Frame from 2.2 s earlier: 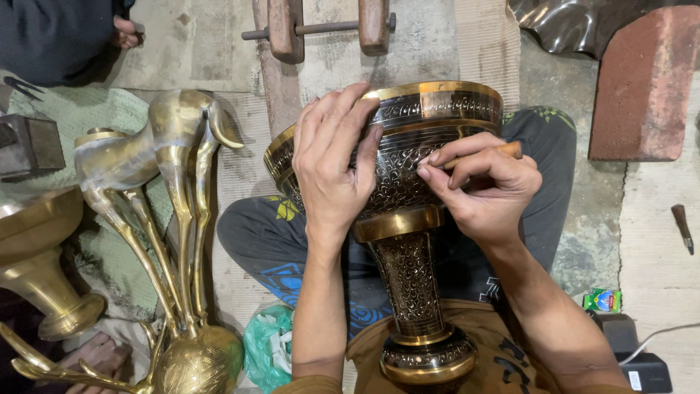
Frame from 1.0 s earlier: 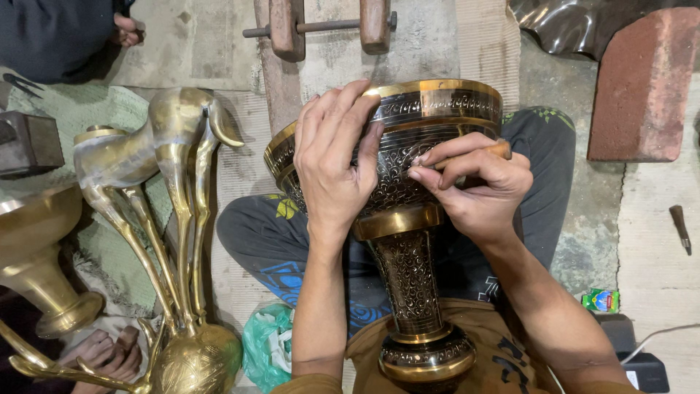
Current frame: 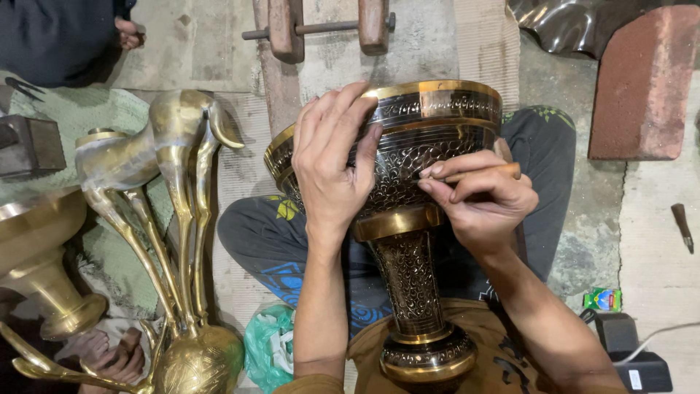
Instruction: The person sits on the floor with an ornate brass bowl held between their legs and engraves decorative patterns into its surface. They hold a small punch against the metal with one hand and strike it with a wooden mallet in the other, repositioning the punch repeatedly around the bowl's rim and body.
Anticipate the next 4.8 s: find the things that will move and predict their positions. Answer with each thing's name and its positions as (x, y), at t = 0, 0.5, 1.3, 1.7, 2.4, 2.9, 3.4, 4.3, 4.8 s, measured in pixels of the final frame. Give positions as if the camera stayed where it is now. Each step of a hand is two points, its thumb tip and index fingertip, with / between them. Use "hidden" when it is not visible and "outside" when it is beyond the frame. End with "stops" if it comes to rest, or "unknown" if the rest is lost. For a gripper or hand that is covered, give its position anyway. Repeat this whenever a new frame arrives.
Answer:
small punch with orange-brown handle: (481, 174) (473, 170) (474, 170) (475, 170) (476, 171) (473, 174) (472, 172) (485, 160) (484, 162)
right hand: (424, 177)/(450, 192) (417, 180)/(440, 189) (419, 178)/(443, 190) (423, 175)/(446, 192) (421, 180)/(446, 195) (418, 184)/(442, 195) (416, 185)/(437, 191) (440, 171)/(464, 171) (429, 160)/(450, 173)

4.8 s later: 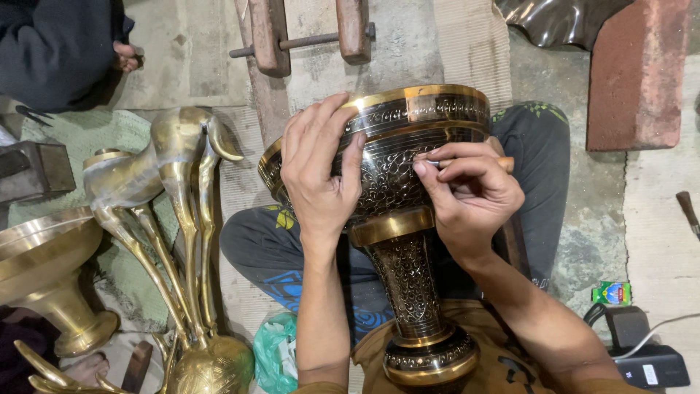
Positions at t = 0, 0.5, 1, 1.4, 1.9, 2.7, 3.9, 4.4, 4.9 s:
small punch with orange-brown handle: (472, 163) (473, 164) (473, 165) (469, 165) (469, 162) (470, 160) (369, 145) (359, 99) (394, 110)
flat wooden mallet stick: (513, 236) (513, 236) (513, 236) (513, 236) (513, 236) (513, 236) (515, 243) (630, 192) (605, 180)
left hand: (358, 134)/(350, 109) (359, 135)/(351, 108) (358, 135)/(351, 108) (358, 135)/(350, 108) (358, 134)/(351, 107) (359, 135)/(351, 108) (367, 173)/(359, 148) (380, 130)/(374, 107) (405, 135)/(397, 98)
right hand: (418, 163)/(439, 175) (425, 159)/(445, 173) (418, 163)/(441, 177) (414, 166)/(436, 181) (414, 165)/(438, 180) (417, 167)/(440, 183) (481, 218)/(516, 169) (597, 230)/(603, 180) (526, 211)/(540, 201)

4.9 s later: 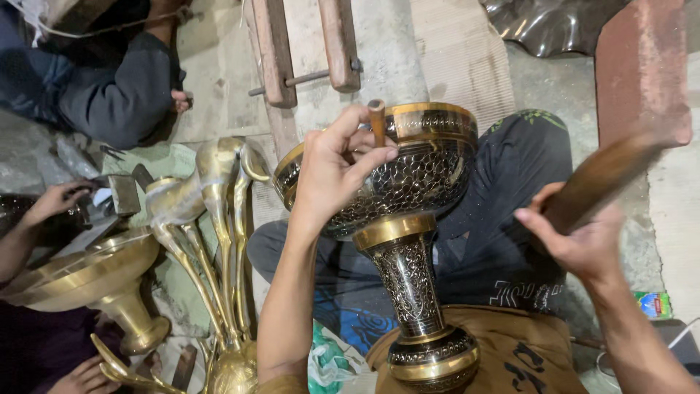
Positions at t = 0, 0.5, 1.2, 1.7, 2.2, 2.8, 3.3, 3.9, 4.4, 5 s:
small punch with orange-brown handle: (378, 128) (388, 126) (388, 124) (391, 122) (391, 121) (389, 119) (368, 138) (372, 138) (373, 138) (366, 132)
flat wooden mallet stick: (599, 181) (504, 144) (508, 111) (544, 67) (537, 97) (542, 101) (528, 104) (514, 96) (508, 112) (510, 96)
left hand: (391, 149)/(381, 118) (400, 149)/(390, 98) (399, 149)/(386, 101) (399, 152)/(385, 104) (398, 152)/(392, 102) (398, 143)/(389, 94) (382, 153)/(366, 119) (382, 156)/(366, 127) (382, 156)/(365, 123) (378, 150)/(365, 113)
right hand: (525, 215)/(539, 205) (535, 193)/(550, 166) (598, 147)/(577, 106) (587, 142)/(589, 87) (592, 142)/(589, 96) (594, 142)/(587, 93) (584, 142)/(587, 87) (588, 143)/(576, 82) (598, 151)/(577, 100) (592, 142)/(586, 74)

